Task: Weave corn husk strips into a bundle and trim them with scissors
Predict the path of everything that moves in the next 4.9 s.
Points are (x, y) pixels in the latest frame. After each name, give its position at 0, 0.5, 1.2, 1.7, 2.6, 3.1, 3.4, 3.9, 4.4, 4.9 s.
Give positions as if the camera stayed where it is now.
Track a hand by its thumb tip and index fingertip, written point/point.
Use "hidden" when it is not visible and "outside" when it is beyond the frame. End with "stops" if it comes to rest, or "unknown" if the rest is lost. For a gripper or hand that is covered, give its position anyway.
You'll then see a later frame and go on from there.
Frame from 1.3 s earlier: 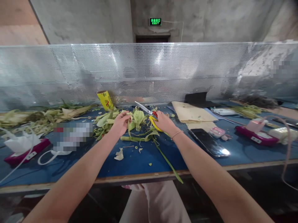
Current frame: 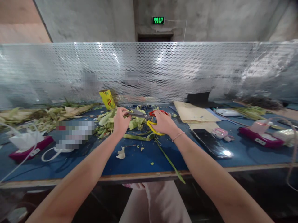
red and yellow scissors: (149, 120) (149, 120) (149, 119) (149, 119) (156, 116) (160, 129) (169, 128) stops
narrow corn husk strip: (129, 113) (128, 113) (129, 112) (128, 113) (131, 114) (134, 113) (142, 116) (143, 117) stops
left hand: (131, 116)/(127, 112) (131, 115)/(125, 112) (131, 115)/(125, 112) (131, 115)/(125, 112) (134, 115)/(132, 111) (138, 115)/(135, 110) (143, 119)/(139, 115) stops
right hand: (150, 123)/(153, 117) (149, 123)/(153, 117) (149, 122)/(152, 116) (150, 122)/(152, 116) (157, 119)/(160, 118) (153, 121)/(153, 118) (144, 119)/(144, 116) stops

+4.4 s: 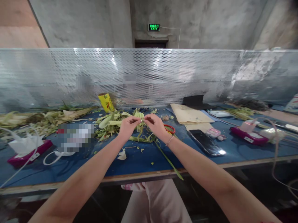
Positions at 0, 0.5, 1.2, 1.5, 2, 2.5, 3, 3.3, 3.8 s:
narrow corn husk strip: (142, 121) (143, 121) (147, 118) (152, 115) (152, 117) (143, 121) (142, 121) (142, 122) (136, 124)
left hand: (143, 121)/(141, 120) (142, 120)/(140, 119) (145, 123)/(145, 125) (143, 123)/(142, 126) (140, 121)/(139, 123) (142, 120)/(140, 122) (142, 119)/(140, 123) (143, 119)/(139, 123) (137, 115)/(135, 119)
right hand: (145, 120)/(144, 120) (145, 120)/(145, 120) (154, 112)/(154, 113) (165, 108)/(165, 108) (160, 109)/(162, 109) (145, 121)/(146, 117) (143, 120)/(144, 117) (145, 120)/(142, 118) (137, 126)/(141, 128)

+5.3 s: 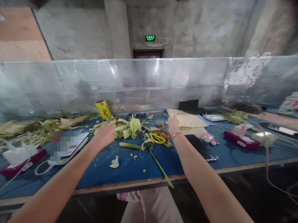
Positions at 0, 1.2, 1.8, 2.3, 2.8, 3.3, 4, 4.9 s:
wide pale green corn husk: hidden (166, 142) (166, 142) (165, 143) (165, 110) (136, 125) (140, 125) (124, 124)
left hand: (114, 133)/(116, 131) (129, 132)/(133, 127) (129, 131)/(134, 125) (144, 136)/(143, 126) (150, 145)/(154, 139) (132, 121)/(132, 120) (134, 123)/(133, 118) (122, 120)/(119, 118)

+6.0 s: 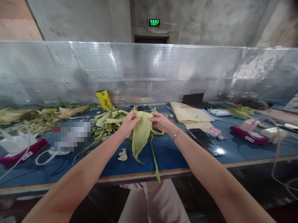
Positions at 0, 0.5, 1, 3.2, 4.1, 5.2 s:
wide pale green corn husk: (142, 133) (143, 129) (144, 130) (138, 133) (147, 130) (149, 140)
left hand: (142, 118)/(137, 118) (139, 117)/(135, 116) (142, 117)/(139, 116) (132, 111)/(135, 116) (142, 121)/(136, 117) (144, 122)/(145, 123)
right hand: (148, 119)/(152, 118) (150, 115)/(152, 115) (152, 114)/(151, 115) (159, 113)/(160, 109) (147, 119)/(152, 119) (146, 122)/(144, 122)

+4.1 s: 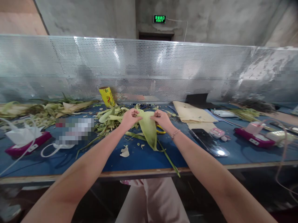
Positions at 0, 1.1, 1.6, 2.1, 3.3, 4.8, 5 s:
wide pale green corn husk: (149, 128) (151, 138) (152, 137) (148, 136) (151, 131) (150, 129) (149, 128)
left hand: (144, 119)/(139, 114) (146, 120)/(147, 121) (148, 120)/(146, 121) (146, 116)/(144, 118) (148, 115)/(143, 117) (145, 113)/(142, 115) (143, 112)/(141, 115)
right hand: (149, 117)/(154, 117) (148, 120)/(146, 120) (147, 120)/(148, 123) (148, 119)/(148, 114) stops

